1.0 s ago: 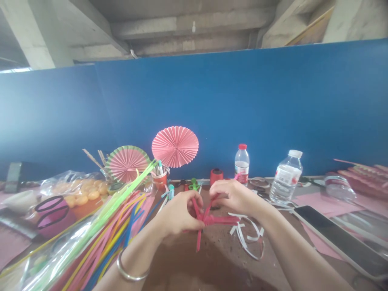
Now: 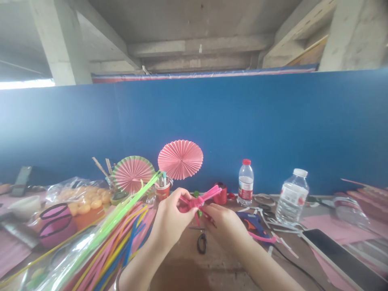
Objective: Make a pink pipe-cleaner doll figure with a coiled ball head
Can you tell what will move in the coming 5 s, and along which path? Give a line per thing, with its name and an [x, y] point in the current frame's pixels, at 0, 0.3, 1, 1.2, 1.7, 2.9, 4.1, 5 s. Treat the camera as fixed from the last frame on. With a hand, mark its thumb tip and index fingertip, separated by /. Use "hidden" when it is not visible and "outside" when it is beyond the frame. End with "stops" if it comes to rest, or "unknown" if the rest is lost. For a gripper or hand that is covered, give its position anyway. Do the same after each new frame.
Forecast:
pink pipe-cleaner doll: [197, 202] [198, 204] [199, 215] [201, 221] [205, 226] [198, 201] [201, 219] [202, 203]
left hand: [194, 207]/[192, 203] [192, 209]/[194, 208] [191, 218]/[196, 222] [194, 222]/[200, 223] [208, 228]/[206, 224] [193, 206]/[192, 199] [204, 224]/[202, 219] [193, 204]/[195, 197]
right hand: [206, 216]/[201, 215] [207, 222]/[201, 223] [219, 221]/[210, 225] [218, 216]/[212, 221] [216, 208]/[215, 217] [210, 216]/[208, 221] [208, 219]/[205, 224] [208, 200]/[203, 206]

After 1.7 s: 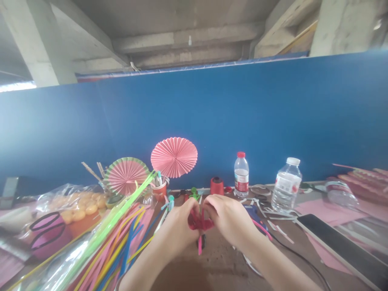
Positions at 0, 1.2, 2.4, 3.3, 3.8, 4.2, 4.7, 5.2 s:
pink pipe-cleaner doll: [200, 223] [192, 199] [196, 217] [196, 201] [199, 197] [196, 200] stops
left hand: [203, 225]/[200, 222] [187, 205]/[185, 198] [198, 222]/[196, 217] [186, 203]/[187, 195] [197, 202]/[196, 199] [196, 206]/[192, 200] [196, 206]/[194, 201] [199, 209]/[195, 203]
right hand: [210, 205]/[209, 214] [205, 213]/[203, 218] [202, 216]/[200, 222] [201, 198]/[197, 204] [205, 196]/[199, 199] [201, 199]/[198, 204] stops

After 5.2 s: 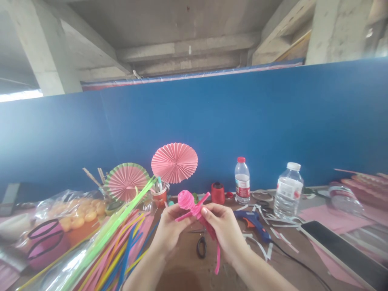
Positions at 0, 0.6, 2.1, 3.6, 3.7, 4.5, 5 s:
pink pipe-cleaner doll: [196, 210] [194, 219] [200, 232] [200, 227] [201, 228] [187, 208] [194, 223]
left hand: [199, 216]/[195, 210] [194, 221]/[194, 214] [197, 242]/[194, 226] [199, 234]/[196, 223] [201, 238]/[196, 224] [187, 212]/[183, 210] [193, 229]/[192, 223]
right hand: [201, 207]/[197, 211] [201, 215]/[206, 220] [206, 225]/[206, 222] [207, 218]/[210, 219] [207, 218]/[210, 219] [200, 220]/[194, 225] [205, 223]/[213, 230]

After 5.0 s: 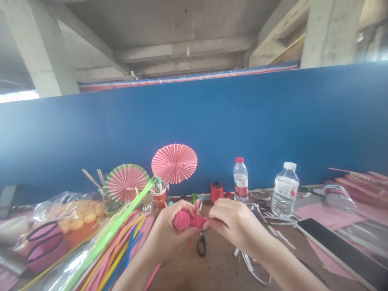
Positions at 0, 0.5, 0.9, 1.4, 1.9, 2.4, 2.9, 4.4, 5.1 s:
pink pipe-cleaner doll: [195, 221] [196, 213] [193, 210] [191, 207] [189, 206] [190, 212] [194, 218] [190, 211] [198, 211]
left hand: [194, 227]/[193, 221] [197, 221]/[184, 211] [190, 213]/[185, 211] [189, 211]/[180, 206] [190, 209]/[177, 206] [192, 218]/[185, 211] [197, 225]/[189, 197] [191, 213]/[184, 206] [198, 216]/[191, 211]
right hand: [205, 221]/[213, 227] [205, 207]/[203, 214] [200, 210]/[202, 216] [201, 215]/[199, 219] [209, 223]/[196, 218] [206, 211]/[202, 212] [204, 219]/[207, 216] [200, 212]/[204, 215] [208, 201]/[206, 204]

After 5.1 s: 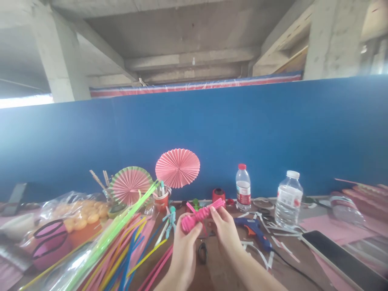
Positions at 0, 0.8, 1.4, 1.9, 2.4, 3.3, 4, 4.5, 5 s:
pink pipe-cleaner doll: [199, 216] [206, 265] [207, 265] [209, 269] [209, 269] [207, 262] stops
left hand: [200, 221]/[193, 216] [206, 252]/[202, 253] [209, 253]/[203, 255] [208, 257]/[206, 259] [207, 260]/[207, 260] [206, 256]/[206, 254] [206, 251]/[201, 251] stops
right hand: [210, 206]/[208, 209] [208, 247]/[208, 249] [209, 255]/[207, 252] [212, 259]/[210, 258] [214, 258]/[211, 257] [211, 253]/[208, 252] [213, 249]/[210, 249] stops

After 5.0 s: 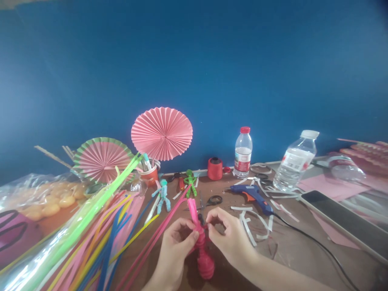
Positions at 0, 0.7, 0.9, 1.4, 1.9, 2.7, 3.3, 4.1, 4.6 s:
pink pipe-cleaner doll: [202, 241] [201, 241] [202, 242] [201, 241] [201, 240] [191, 227] stops
blue hot glue gun: [252, 194] [252, 194] [252, 194] [252, 194] [252, 194] [244, 190] [244, 186] [240, 179] [240, 181]
left hand: [202, 231]/[194, 230] [202, 231]/[197, 228] [202, 232]/[199, 225] [200, 231]/[198, 227] [199, 230]/[198, 225] [187, 222]/[187, 219] stops
right hand: [214, 226]/[207, 226] [214, 231]/[202, 232] [214, 230]/[203, 231] [209, 227]/[205, 225] [209, 224]/[206, 223] [244, 196]/[249, 198] [246, 185]/[242, 189] [247, 188]/[243, 180] [248, 192]/[244, 188]

